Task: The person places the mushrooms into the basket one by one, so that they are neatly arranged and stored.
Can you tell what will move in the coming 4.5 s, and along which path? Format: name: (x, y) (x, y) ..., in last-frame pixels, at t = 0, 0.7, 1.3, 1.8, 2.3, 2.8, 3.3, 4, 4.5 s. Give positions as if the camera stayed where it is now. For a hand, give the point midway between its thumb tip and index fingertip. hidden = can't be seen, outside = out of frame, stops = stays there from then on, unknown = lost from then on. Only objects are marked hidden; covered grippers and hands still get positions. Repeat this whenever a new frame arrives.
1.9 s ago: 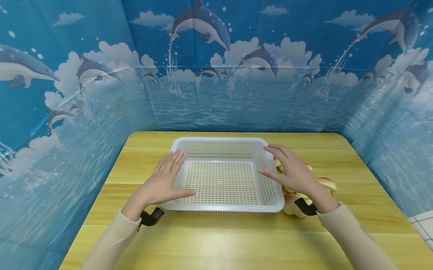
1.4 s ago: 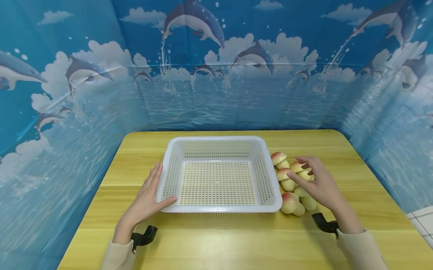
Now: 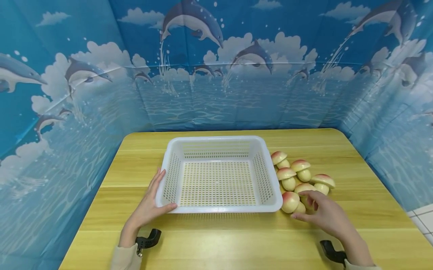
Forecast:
right hand: (302, 205) (300, 210) (301, 213) (299, 213) (297, 212) (297, 212) (298, 213) (302, 212) (304, 208)

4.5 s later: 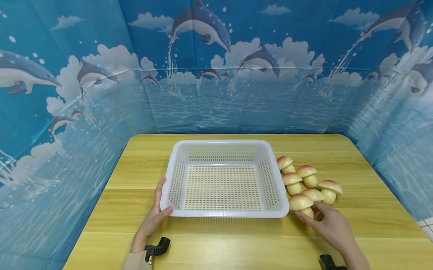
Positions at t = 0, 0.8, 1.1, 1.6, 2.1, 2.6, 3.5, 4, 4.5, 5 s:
cream toy mushroom with reddish cap: (302, 205) (301, 185) (299, 179) (290, 172) (283, 167) (273, 163) (257, 156) (248, 151) (239, 148) (227, 146)
right hand: (311, 214) (309, 197) (306, 191) (298, 184) (290, 178) (281, 174) (267, 167) (258, 161) (248, 158) (235, 154)

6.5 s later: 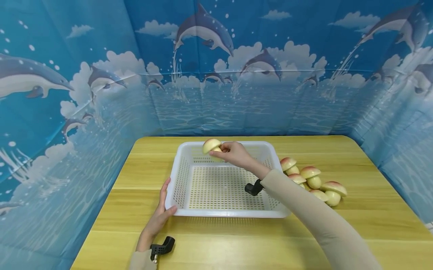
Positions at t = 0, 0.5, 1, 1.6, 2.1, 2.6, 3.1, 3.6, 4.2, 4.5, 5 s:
cream toy mushroom with reddish cap: (213, 149) (209, 153) (204, 156) (200, 162) (200, 166) (201, 168) stops
right hand: (221, 155) (218, 158) (213, 161) (211, 167) (210, 170) (211, 172) stops

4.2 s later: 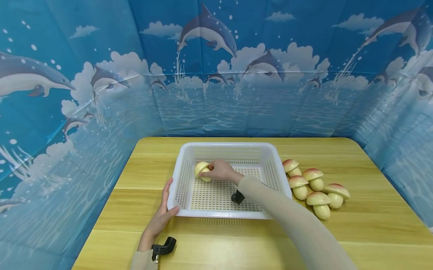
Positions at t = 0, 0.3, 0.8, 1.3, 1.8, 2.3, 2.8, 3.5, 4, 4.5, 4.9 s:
right hand: (213, 175) (214, 176) (214, 176) (216, 176) (217, 174) (226, 165) (248, 151) (292, 152) (316, 165) (327, 181) (332, 189)

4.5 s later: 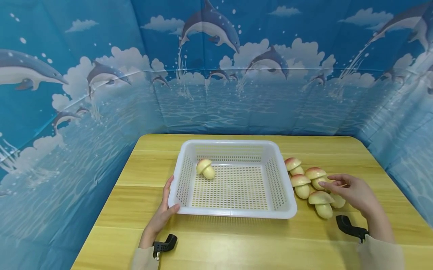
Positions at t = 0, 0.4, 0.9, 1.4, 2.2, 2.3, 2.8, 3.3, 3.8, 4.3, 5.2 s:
right hand: (332, 181) (337, 189) (339, 196) (336, 198) (334, 199) (334, 200) (330, 210) (330, 211) (331, 211) (331, 213) (332, 205)

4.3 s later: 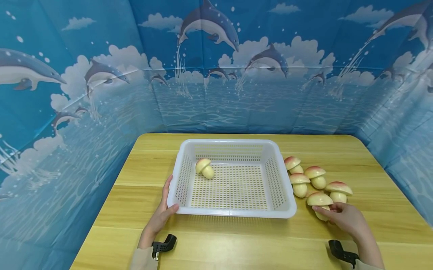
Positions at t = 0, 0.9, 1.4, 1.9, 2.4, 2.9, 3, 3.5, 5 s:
cream toy mushroom with reddish cap: (321, 204) (321, 196) (317, 181) (312, 169) (298, 157) (284, 148) (281, 146) (264, 139) (237, 142)
right hand: (331, 212) (331, 204) (327, 190) (320, 178) (306, 166) (292, 157) (288, 155) (273, 147) (245, 149)

